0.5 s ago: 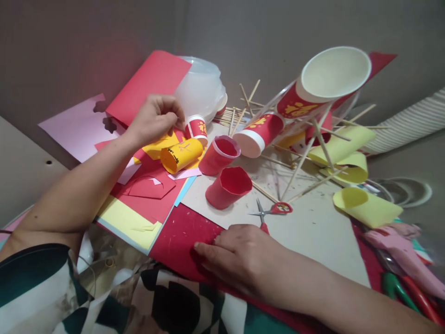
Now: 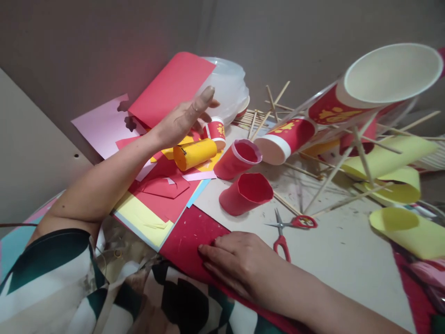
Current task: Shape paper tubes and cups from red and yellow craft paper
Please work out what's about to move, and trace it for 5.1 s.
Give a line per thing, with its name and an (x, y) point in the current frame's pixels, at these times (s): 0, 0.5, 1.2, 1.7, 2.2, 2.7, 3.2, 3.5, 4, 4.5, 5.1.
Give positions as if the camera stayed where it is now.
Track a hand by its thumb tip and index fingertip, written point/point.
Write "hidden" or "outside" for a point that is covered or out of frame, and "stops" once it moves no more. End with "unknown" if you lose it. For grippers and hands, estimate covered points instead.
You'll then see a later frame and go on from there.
pink paper strip: (200, 175) (200, 175) (200, 175) (200, 175) (200, 175) (206, 178) (206, 153) (188, 131) (275, 219) (241, 243) (254, 218)
left hand: (212, 88)/(219, 111) (137, 110)/(127, 99) (133, 150)/(117, 135) unknown
right hand: (209, 259)/(204, 259) (211, 261)/(201, 255) (212, 266)/(212, 259) (216, 263)/(215, 259) (210, 260)/(211, 259) (209, 261)/(209, 259) (209, 261)/(210, 260) (214, 264)/(211, 261) (296, 235)/(290, 223) (309, 242)/(294, 242) (316, 232)/(303, 237)

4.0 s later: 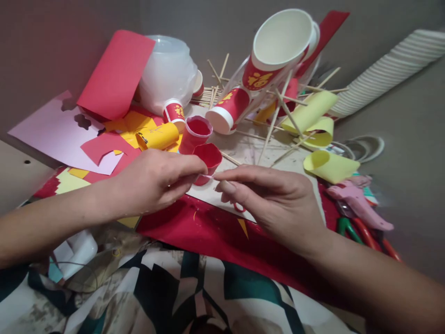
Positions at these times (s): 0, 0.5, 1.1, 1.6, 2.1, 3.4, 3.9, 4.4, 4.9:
pink paper strip: (207, 176) (186, 203) (199, 182) (217, 203) (204, 214) (197, 224) (195, 217) (195, 214) (197, 209)
left hand: (193, 179)/(202, 184) (217, 194)/(220, 198) (210, 192)/(211, 178) unknown
right hand: (220, 184)/(214, 176) (230, 187)/(228, 192) (241, 180)/(239, 188) (226, 211)/(222, 193) (223, 211)/(222, 221) (226, 223)/(233, 231) (227, 211)/(220, 208) (227, 212)/(227, 209) (226, 204)/(232, 206)

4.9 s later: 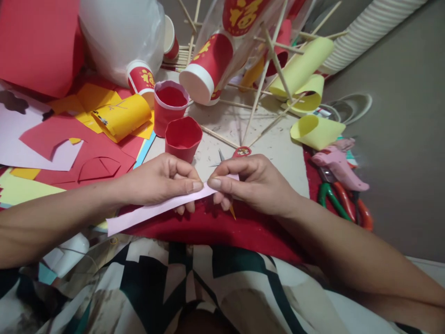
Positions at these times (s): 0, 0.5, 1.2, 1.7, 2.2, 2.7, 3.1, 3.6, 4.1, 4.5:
pink paper strip: (173, 202) (168, 200) (169, 196) (175, 199) (174, 197) (170, 201) (170, 199) (172, 203) (176, 180) (166, 173)
left hand: (204, 189)/(201, 200) (194, 193)/(193, 195) (192, 188)/(199, 186) (200, 196)/(198, 195) (205, 192)/(191, 199) (207, 189)/(201, 202) (202, 185)/(208, 197) (202, 189)/(197, 206) (184, 153)/(202, 175) (200, 196)/(210, 151)
right hand: (204, 194)/(213, 193) (212, 183)/(214, 182) (218, 189)/(210, 179) (210, 186)/(202, 167) (203, 180)/(204, 179) (207, 180)/(207, 182) (212, 184)/(206, 181) (208, 186)/(199, 188) (224, 165)/(224, 164) (218, 167)/(221, 161)

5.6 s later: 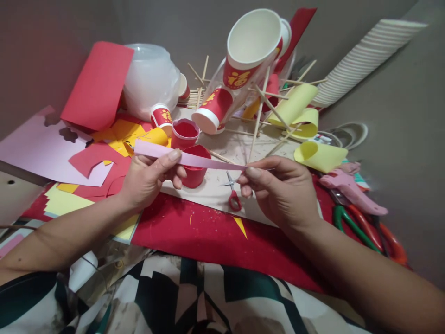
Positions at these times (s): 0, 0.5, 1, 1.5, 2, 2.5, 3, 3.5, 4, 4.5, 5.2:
pink paper strip: (189, 160) (180, 142) (180, 148) (191, 200) (190, 223) (206, 206) (222, 211) (220, 208) (216, 209) (185, 220) (183, 223)
left hand: (187, 153)/(182, 168) (195, 163)/(195, 158) (190, 164)/(188, 176) (202, 213)/(201, 211) (233, 204)/(228, 187) (239, 218)/(230, 205) (222, 210)/(225, 218) (222, 207)/(225, 205) (219, 206)/(219, 206) (218, 209)/(218, 209) (219, 211)/(221, 211)
right hand: (245, 171)/(248, 171) (238, 169)/(233, 170) (248, 168)/(242, 152) (241, 160)/(241, 132) (236, 195)/(236, 190) (239, 213)/(233, 205) (236, 211)/(227, 210) (234, 211)/(228, 208) (226, 209)/(224, 203) (228, 212)/(224, 210) (228, 216)/(227, 212)

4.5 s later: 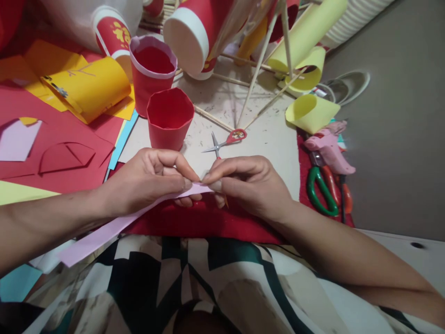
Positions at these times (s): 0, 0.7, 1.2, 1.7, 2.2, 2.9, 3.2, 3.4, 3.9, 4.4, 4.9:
pink paper strip: (152, 204) (150, 208) (133, 218) (133, 216) (146, 212) (198, 198) (199, 202) (139, 217) (201, 205) (197, 204) (199, 195)
left hand: (196, 185)/(196, 185) (197, 187)/(199, 188) (201, 185)/(198, 182) (199, 191)/(200, 189) (201, 191)/(199, 202) (204, 205)/(200, 210) (204, 209)/(196, 214) (203, 204)/(195, 213) (201, 207)/(196, 219) (200, 209)/(195, 216) (203, 201)/(193, 210)
right hand: (208, 187)/(204, 185) (208, 191)/(208, 188) (200, 188)/(203, 181) (208, 184)/(210, 182) (209, 191)/(206, 192) (194, 198)/(210, 212) (194, 206)/(210, 213) (196, 202)/(211, 211) (190, 202)/(208, 223) (192, 212)/(212, 222) (203, 203)/(217, 212)

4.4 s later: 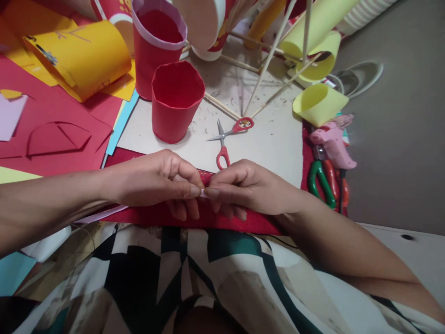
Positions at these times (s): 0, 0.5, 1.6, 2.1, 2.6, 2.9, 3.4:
pink paper strip: (202, 193) (205, 183) (200, 186) (205, 199) (203, 200) (201, 202) (203, 208)
left hand: (206, 198)/(200, 205) (209, 189)/(198, 198) (202, 195)/(193, 206) (208, 207)/(196, 215) (197, 205)/(187, 212) (205, 212)/(199, 212) (202, 212)/(195, 216)
right hand: (197, 200)/(217, 211) (211, 190)/(223, 201) (227, 185)/(236, 196) (211, 207)/(222, 214) (216, 208)/(230, 214) (202, 215)/(215, 218) (202, 219)/(212, 222)

